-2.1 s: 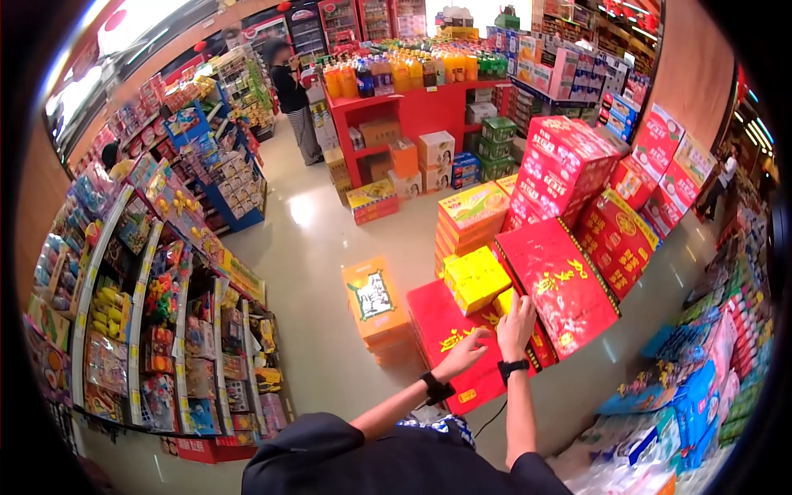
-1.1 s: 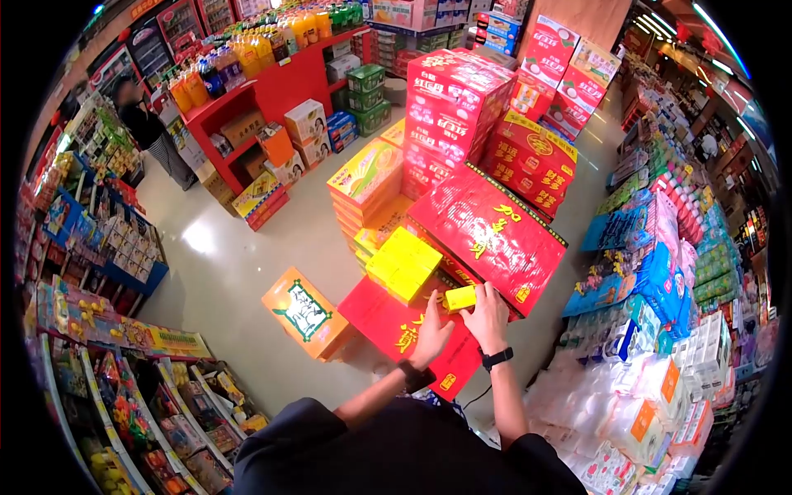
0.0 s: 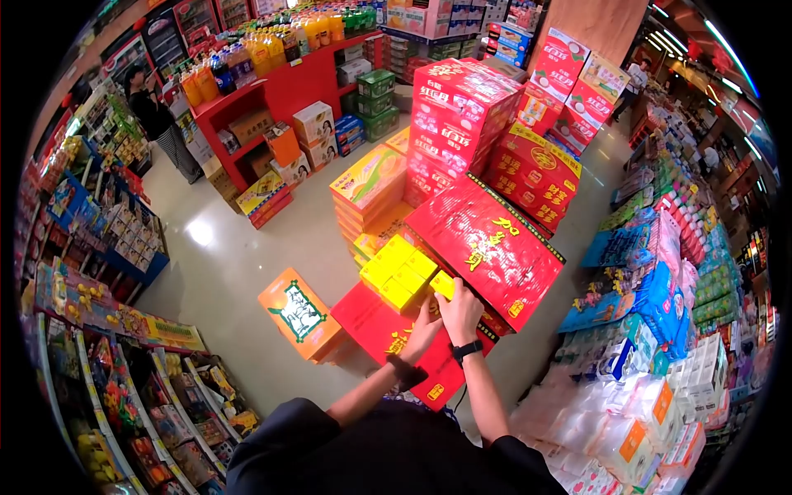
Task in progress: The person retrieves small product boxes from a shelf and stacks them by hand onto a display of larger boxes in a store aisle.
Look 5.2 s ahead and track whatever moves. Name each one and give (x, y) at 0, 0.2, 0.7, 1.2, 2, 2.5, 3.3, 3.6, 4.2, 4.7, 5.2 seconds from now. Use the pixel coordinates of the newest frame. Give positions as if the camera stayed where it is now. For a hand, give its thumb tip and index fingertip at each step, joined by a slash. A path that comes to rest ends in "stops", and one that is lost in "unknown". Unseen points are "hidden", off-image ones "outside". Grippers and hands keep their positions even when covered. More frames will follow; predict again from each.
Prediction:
left hand: (445, 316)/(433, 291) (444, 312)/(433, 288) (446, 311)/(433, 287) (431, 350)/(430, 332) (339, 486)/(333, 475) outside outside unknown
right hand: (438, 294)/(456, 285) (436, 292)/(455, 285) (435, 293)/(454, 275) (444, 352)/(450, 344) (355, 479)/(350, 472) outside outside unknown

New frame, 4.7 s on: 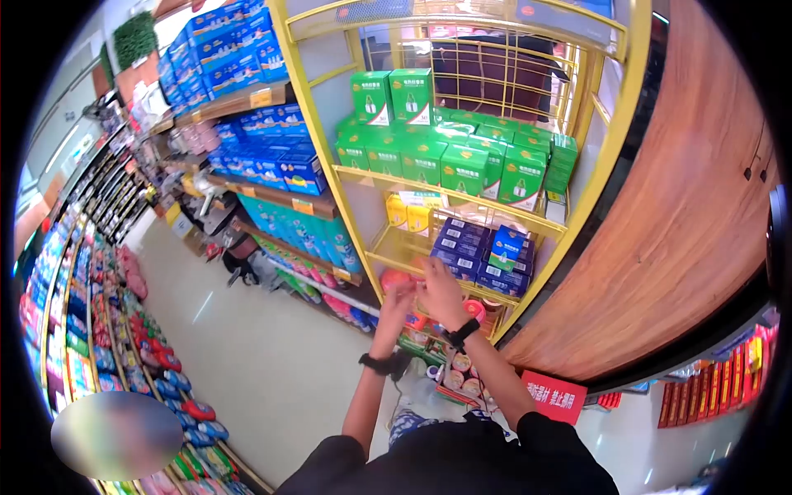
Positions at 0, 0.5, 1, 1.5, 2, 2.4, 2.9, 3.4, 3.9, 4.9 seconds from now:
small yellow box: (420, 217) (428, 251) (438, 293) (448, 342) outside outside outside hidden hidden hidden
left hand: (410, 294)/(408, 281) (407, 229)/(406, 213) (400, 241)/(401, 223) (437, 356)/(444, 324) outside outside outside unknown
right hand: (421, 285)/(422, 260) (406, 229)/(414, 213) (407, 239)/(410, 217) (445, 355)/(453, 339) outside outside unknown

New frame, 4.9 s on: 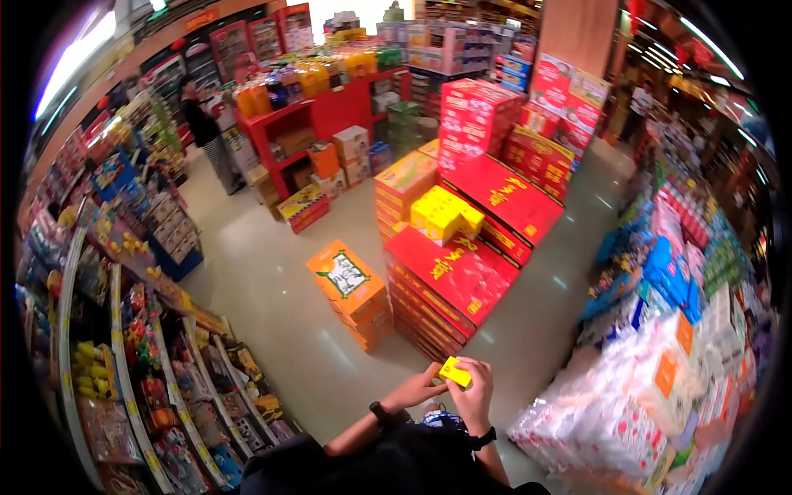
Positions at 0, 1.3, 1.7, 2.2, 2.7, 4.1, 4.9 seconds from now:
small yellow box: (455, 372) (465, 246) (467, 245) (463, 236) (462, 230) stops
left hand: (451, 384)/(446, 370) (463, 263)/(469, 261) (461, 266)/(466, 263) (461, 261)/(464, 255) (459, 255)/(461, 244) (460, 264)/(459, 250) (441, 346)/(436, 339)
right hand: (451, 380)/(460, 368) (467, 243)/(470, 232) (467, 241)/(470, 231) (464, 230)/(466, 222) (463, 226)/(464, 219) (471, 255)/(475, 245) (442, 334)/(438, 329)

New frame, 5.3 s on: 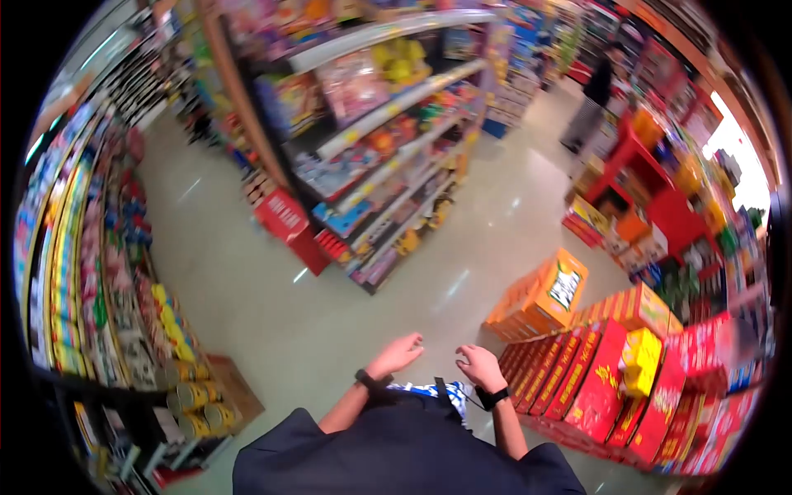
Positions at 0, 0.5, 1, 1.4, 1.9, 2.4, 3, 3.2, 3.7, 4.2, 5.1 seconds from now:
small yellow box: hidden hidden (231, 78) (231, 78) (231, 78) (231, 78) (231, 78) (228, 78) (220, 81) (211, 83) (166, 182)
left hand: (422, 350)/(420, 340) (280, 334)/(278, 328) (225, 267)/(226, 263) (201, 239)/(205, 241) (174, 184)/(177, 184) (190, 138)/(193, 137) (210, 95)/(215, 89) (217, 85)/(219, 77) (221, 76)/(226, 78) (205, 89)/(208, 82) (168, 182)/(176, 179)
right hand: (457, 362)/(459, 354) (294, 349)/(290, 342) (240, 271)/(238, 267) (208, 235)/(208, 234) (188, 171)/(190, 169) (202, 124)/(203, 122) (210, 89)/(213, 83) (222, 86)/(227, 77) (228, 84)/(232, 87) (207, 90)/(210, 80) (161, 185)/(159, 186)

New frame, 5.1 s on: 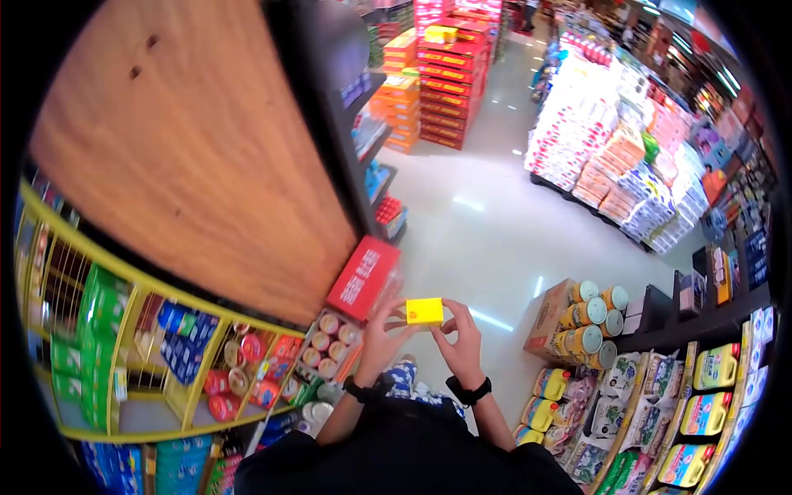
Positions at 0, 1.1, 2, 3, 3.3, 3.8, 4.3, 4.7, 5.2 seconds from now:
small yellow box: (424, 312) (480, 121) (482, 56) (458, 40) (453, 40) stops
left hand: (417, 328)/(407, 301) (475, 127)/(473, 116) (479, 61)/(477, 55) (457, 45)/(456, 49) (452, 45)/(452, 48) stops
right hand: (433, 328)/(444, 301) (485, 133)/(491, 120) (486, 60)/(490, 54) (461, 40)/(464, 37) (457, 39)/(459, 35) (452, 38)/(456, 34) (452, 40)/(455, 39) stops

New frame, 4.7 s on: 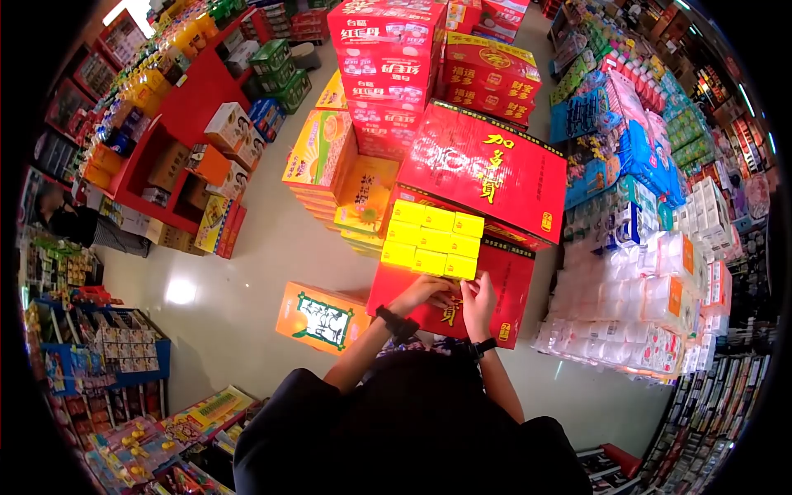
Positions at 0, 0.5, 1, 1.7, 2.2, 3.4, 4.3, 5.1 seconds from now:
left hand: (446, 283)/(456, 288) (447, 283)/(455, 287) (464, 370)/(460, 359) outside outside outside unknown
right hand: (463, 280)/(473, 275) (465, 285)/(466, 273) (476, 349)/(472, 345) outside outside outside unknown

